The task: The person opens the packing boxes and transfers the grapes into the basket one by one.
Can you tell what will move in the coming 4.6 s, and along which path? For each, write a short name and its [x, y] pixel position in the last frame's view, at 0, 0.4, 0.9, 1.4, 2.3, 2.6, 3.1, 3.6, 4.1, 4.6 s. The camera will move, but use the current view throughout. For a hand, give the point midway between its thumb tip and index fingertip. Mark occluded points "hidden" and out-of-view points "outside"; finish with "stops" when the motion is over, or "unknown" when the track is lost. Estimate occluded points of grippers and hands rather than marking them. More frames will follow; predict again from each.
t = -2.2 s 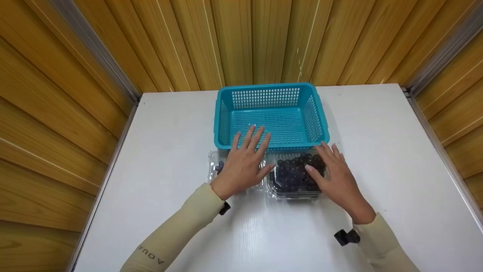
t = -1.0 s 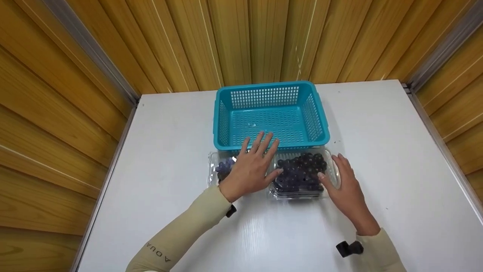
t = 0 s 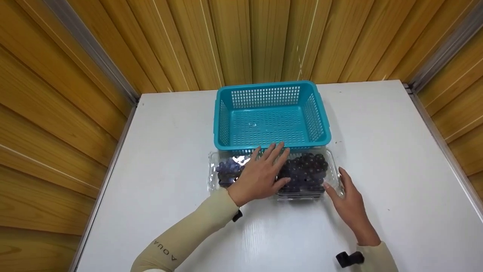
left hand: [294, 167] [295, 169] [299, 173] [302, 181] stops

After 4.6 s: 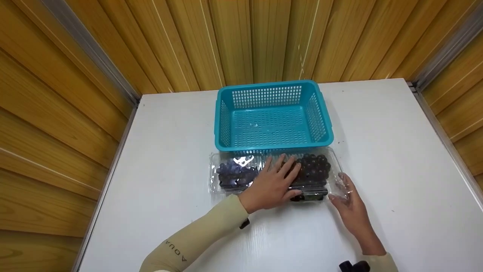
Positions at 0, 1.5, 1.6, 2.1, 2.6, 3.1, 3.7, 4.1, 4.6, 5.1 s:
clear plastic clamshell box: [306, 175] [308, 178] [308, 178] [309, 180] [309, 180] [309, 182] stops
right hand: [341, 185] [341, 191] [341, 191] [343, 193] [344, 195] [346, 198] [347, 200] [348, 201] [350, 203] [351, 205]

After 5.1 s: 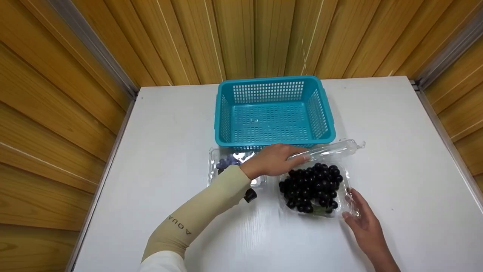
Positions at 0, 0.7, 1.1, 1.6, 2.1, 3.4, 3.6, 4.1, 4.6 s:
left hand: [314, 156] [315, 153] [314, 151] [318, 148] [317, 138] [317, 146] [317, 144] [320, 139] [326, 142]

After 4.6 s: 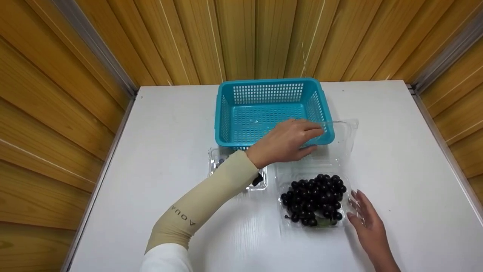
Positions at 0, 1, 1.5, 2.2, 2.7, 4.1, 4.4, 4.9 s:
left hand: [326, 143] [324, 172] [325, 190] [326, 197] [328, 203] [331, 207] stops

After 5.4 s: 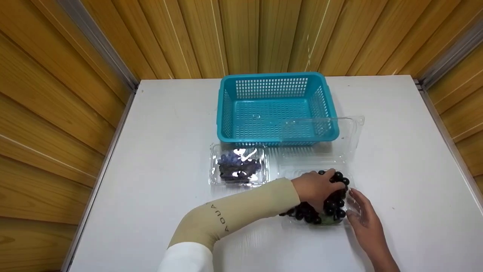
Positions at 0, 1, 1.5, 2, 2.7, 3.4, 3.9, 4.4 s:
bunch of black grapes with a green leaf: [318, 198] [320, 197] [319, 196] [319, 196] [320, 193] [324, 187] [327, 181] [329, 178]
left hand: [339, 204] [339, 196] [338, 195] [339, 195] [342, 194] [345, 189] [347, 184] [350, 180]
right hand: [353, 201] [353, 200] [353, 199] [354, 197] [354, 196] [356, 197] [361, 195] [368, 189]

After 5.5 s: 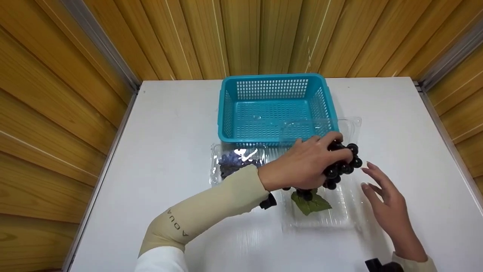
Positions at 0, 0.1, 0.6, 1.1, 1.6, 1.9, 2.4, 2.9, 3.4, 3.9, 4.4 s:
bunch of black grapes with a green leaf: [322, 168] [322, 168] [317, 165] [312, 162] [307, 159] [304, 157] [299, 154] [295, 150] [291, 147] [286, 144] [282, 140]
left hand: [344, 171] [343, 171] [339, 168] [333, 164] [328, 160] [323, 158] [318, 153] [312, 148] [308, 146] [301, 142] [295, 137]
right hand: [366, 178] [367, 177] [365, 174] [360, 173] [353, 174] [348, 173] [342, 171] [337, 171] [334, 171] stops

